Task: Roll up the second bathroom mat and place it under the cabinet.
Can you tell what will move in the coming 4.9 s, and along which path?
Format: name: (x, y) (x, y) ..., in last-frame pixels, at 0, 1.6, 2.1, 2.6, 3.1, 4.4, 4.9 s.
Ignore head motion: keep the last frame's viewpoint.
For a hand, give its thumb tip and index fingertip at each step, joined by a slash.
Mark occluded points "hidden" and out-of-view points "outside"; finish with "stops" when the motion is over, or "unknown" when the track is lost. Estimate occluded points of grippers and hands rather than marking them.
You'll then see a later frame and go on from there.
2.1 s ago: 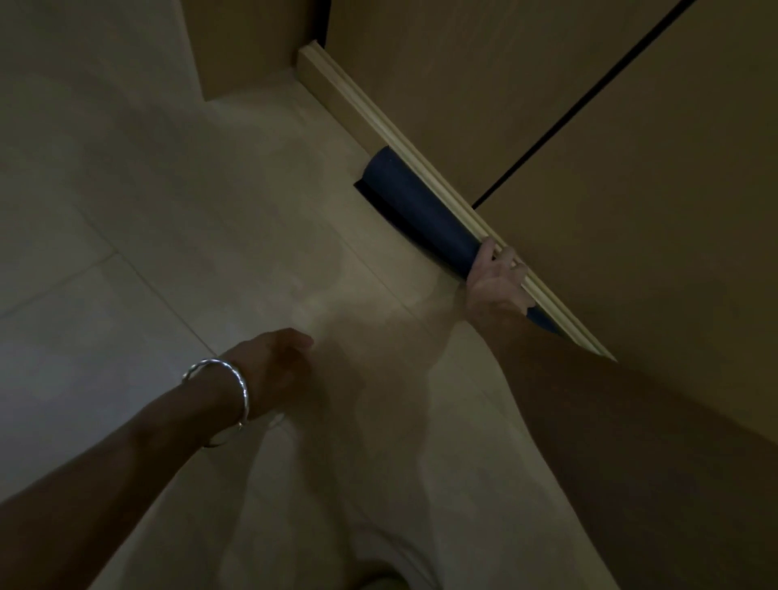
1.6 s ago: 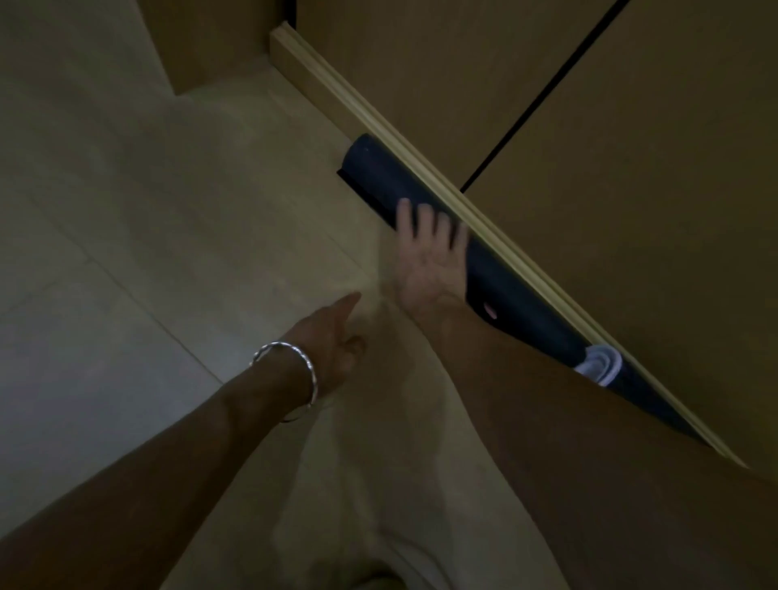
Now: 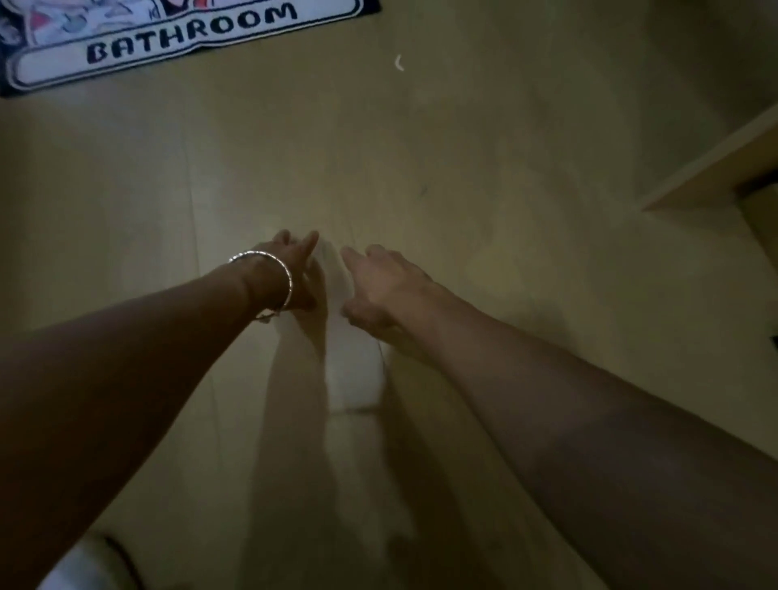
dark-backed cartoon bathroom mat: (182, 22) (182, 22) outside (187, 5) (235, 5) (224, 85) (217, 63)
left hand: (315, 302)/(314, 227) (156, 192)/(173, 158) (162, 211)/(147, 176) (124, 176)/(99, 154) (197, 122)/(199, 124) (339, 187)/(342, 136) (225, 207)/(240, 189)
right hand: (347, 294)/(344, 252) (159, 69)/(166, 73) (136, 73)/(130, 53) (147, 95)/(149, 88) (292, 68)/(300, 66) (298, 134)/(285, 127) (265, 196)/(267, 190)

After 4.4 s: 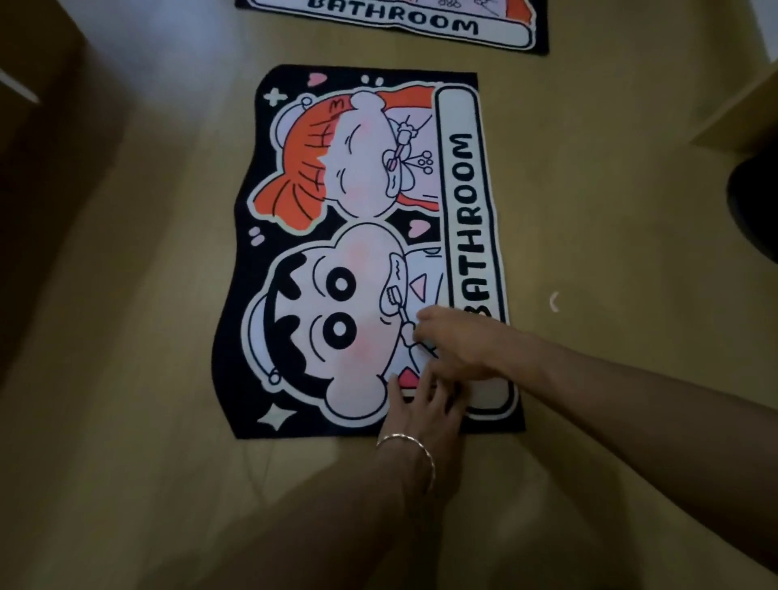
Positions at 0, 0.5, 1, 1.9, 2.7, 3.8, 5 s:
dark-backed cartoon bathroom mat: (365, 241) (360, 239) (362, 246) (364, 251) (362, 259) (361, 254) (360, 260)
left hand: (445, 430)/(469, 372) (321, 422)/(342, 393) (339, 399)/(352, 368) (342, 385)/(346, 373) (346, 385)/(355, 368) (357, 377)/(361, 365) (369, 378)/(367, 359)
right hand: (427, 363)/(413, 334) (366, 420)/(369, 399) (379, 390)/(366, 369) (392, 404)/(383, 374) (382, 396)/(380, 394) (388, 386)/(384, 370) (386, 393)/(375, 371)

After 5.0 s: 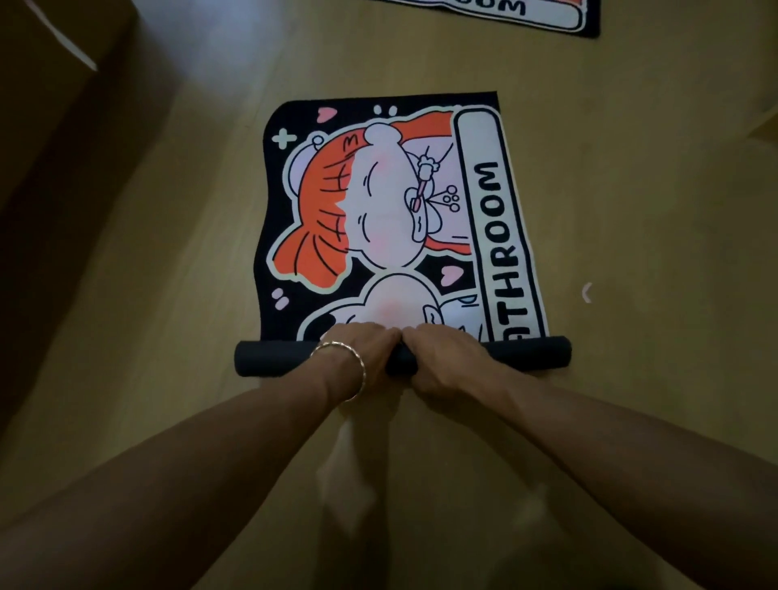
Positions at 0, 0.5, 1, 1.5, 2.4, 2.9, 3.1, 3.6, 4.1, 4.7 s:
dark-backed cartoon bathroom mat: (394, 237) (395, 241) (396, 239) (400, 241) (409, 253) (410, 258) (413, 259) (407, 261) (389, 257) (384, 282)
left hand: (395, 355)/(393, 337) (397, 346)/(399, 322) (378, 335)/(377, 320) (376, 331)/(383, 310) (367, 343)/(379, 311) (381, 345)/(370, 319) (371, 344)/(375, 314) (376, 345)/(376, 315) (354, 339)/(358, 315) (390, 349)/(395, 323)
right hand: (410, 372)/(400, 350) (413, 371)/(408, 350) (406, 355)/(398, 324) (399, 345)/(390, 308) (399, 362)/(391, 325) (391, 353)/(387, 318) (396, 364)/(390, 329) (393, 356)/(389, 318) (410, 342)/(408, 306) (409, 380)/(399, 342)

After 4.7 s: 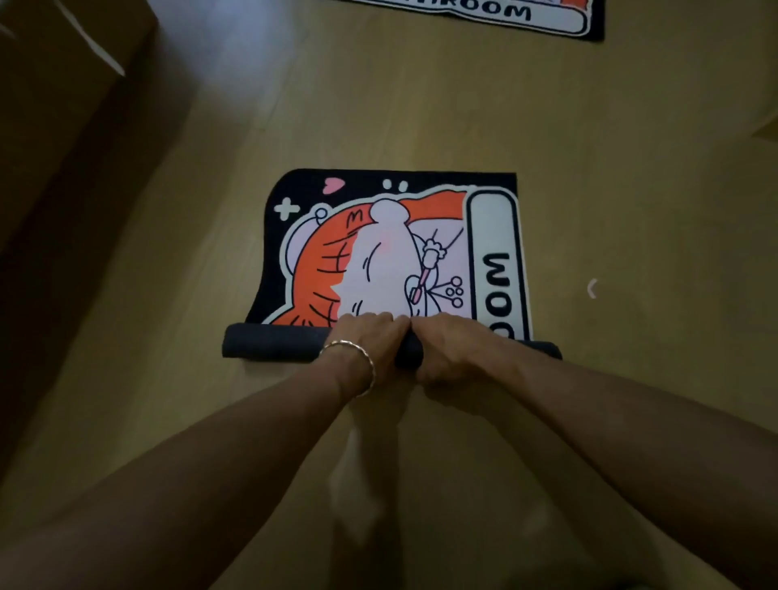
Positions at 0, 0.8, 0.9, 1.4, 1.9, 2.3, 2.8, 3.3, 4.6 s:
dark-backed cartoon bathroom mat: (393, 277) (389, 272) (386, 272) (397, 274) (386, 283) (383, 289) (378, 298) (359, 308) (320, 325)
left hand: (398, 342)/(403, 317) (374, 336)/(380, 309) (379, 339)/(378, 316) (382, 332)/(380, 305) (398, 340)/(396, 310) (400, 338)/(401, 307) (395, 347)/(391, 320) (397, 351)/(386, 320) (401, 347)/(406, 309)
right hand: (417, 372)/(407, 336) (428, 358)/(421, 328) (420, 351)/(412, 316) (410, 342)/(409, 307) (409, 356)/(406, 320) (414, 363)/(407, 327) (403, 370)/(405, 327) (399, 360)/(397, 307) (400, 369)/(404, 327)

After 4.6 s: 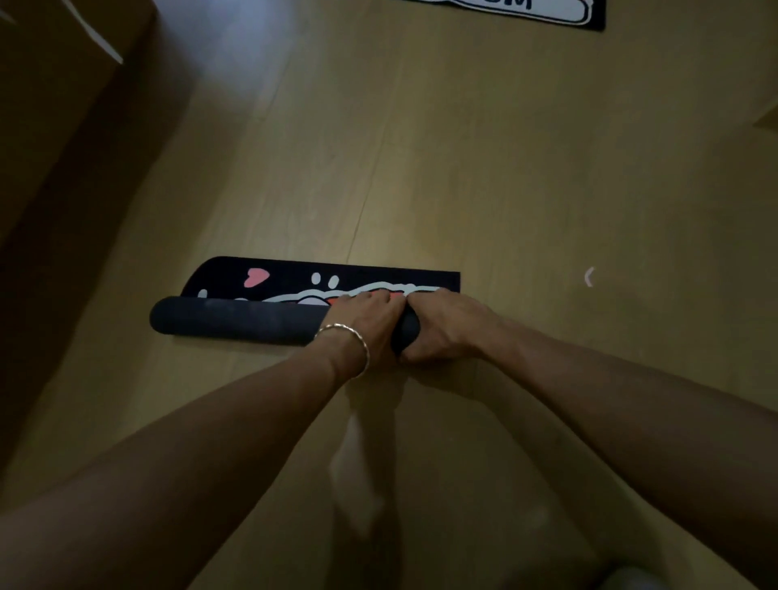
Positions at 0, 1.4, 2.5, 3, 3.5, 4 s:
dark-backed cartoon bathroom mat: (319, 311) (313, 303) (373, 261) (430, 261) (555, 226) outside
left hand: (399, 334)/(404, 297) (376, 323)/(381, 282) (377, 226)/(381, 232) (435, 192)/(413, 188) (550, 193)/(526, 174) outside/(771, 304)
right hand: (398, 354)/(402, 314) (396, 341)/(394, 300) (364, 210)/(360, 212) (408, 243)/(425, 211) (505, 254)/(559, 166) (762, 322)/outside

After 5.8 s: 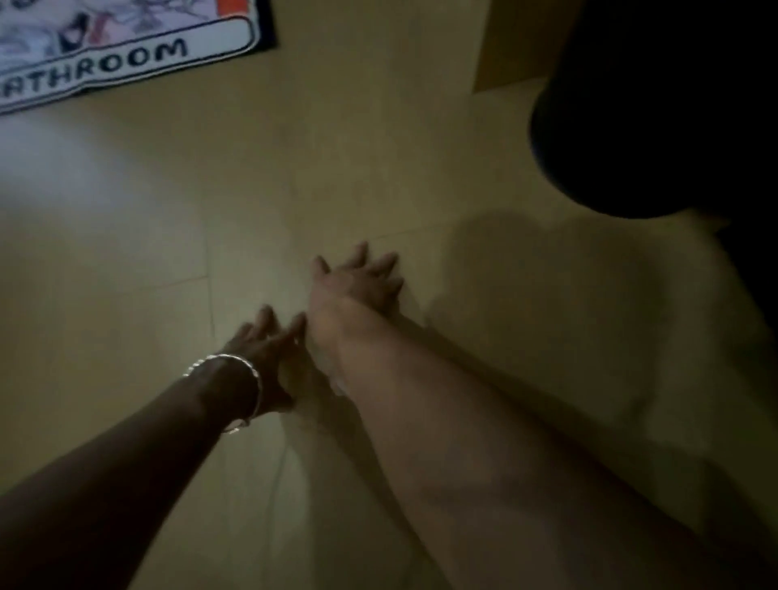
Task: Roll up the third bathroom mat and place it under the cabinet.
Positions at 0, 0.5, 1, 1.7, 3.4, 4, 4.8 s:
dark-backed cartoon bathroom mat: (122, 39) (122, 39) (122, 39) (122, 39) (122, 39) (89, 13) (68, 54)

